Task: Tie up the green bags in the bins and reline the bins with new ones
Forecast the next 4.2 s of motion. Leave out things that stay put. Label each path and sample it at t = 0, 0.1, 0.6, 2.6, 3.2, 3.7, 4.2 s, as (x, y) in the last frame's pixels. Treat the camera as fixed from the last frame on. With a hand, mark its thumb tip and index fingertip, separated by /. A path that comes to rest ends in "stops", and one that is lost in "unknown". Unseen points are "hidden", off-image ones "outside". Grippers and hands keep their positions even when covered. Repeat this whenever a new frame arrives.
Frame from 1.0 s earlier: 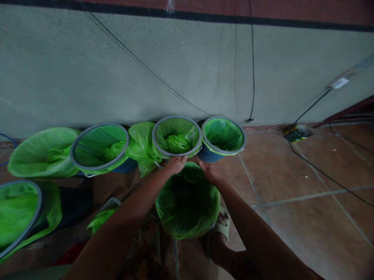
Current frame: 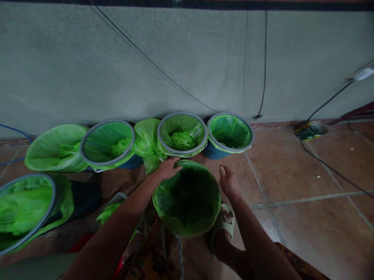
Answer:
blue plastic bin: (187, 199) (187, 200) (188, 200) (191, 195) (192, 195) (193, 196) (195, 196)
green bin liner: (187, 199) (187, 200) (188, 200) (191, 195) (192, 195) (193, 196) (195, 196)
left hand: (182, 167)/(182, 160) (181, 166)/(183, 163) (176, 172)/(180, 171) (181, 164)/(182, 163) (179, 175)/(180, 174) (182, 165)/(183, 164) (177, 171)/(169, 161)
right hand: (220, 169)/(217, 168) (213, 162)/(209, 164) (202, 173)/(197, 165) unknown

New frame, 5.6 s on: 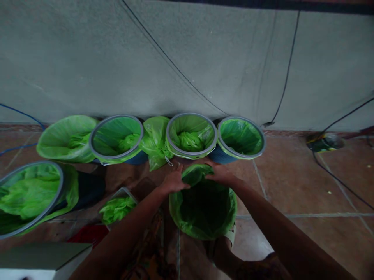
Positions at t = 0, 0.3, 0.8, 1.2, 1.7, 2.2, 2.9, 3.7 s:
gray bin rim ring: (192, 135) (192, 135) (192, 135) (192, 135) (192, 135) (200, 157) (219, 206) (210, 206)
left hand: (189, 185)/(184, 165) (194, 165)/(192, 168) (188, 178)/(190, 169) (194, 166)/(193, 169) (190, 180)/(188, 165) (170, 171)/(170, 167) (187, 187)/(184, 186) (180, 190)/(180, 189)
right hand: (205, 175)/(202, 163) (199, 162)/(196, 164) (203, 172)/(199, 166) (197, 164)/(194, 165) (201, 166)/(200, 162) unknown

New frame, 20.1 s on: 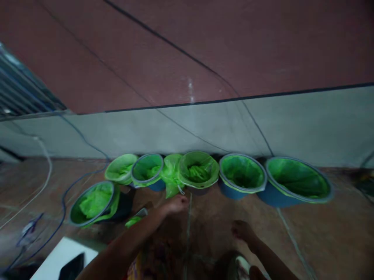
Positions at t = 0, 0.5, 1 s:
right hand: (230, 223)/(230, 226) (160, 192)/(159, 195) (151, 182)/(150, 184)

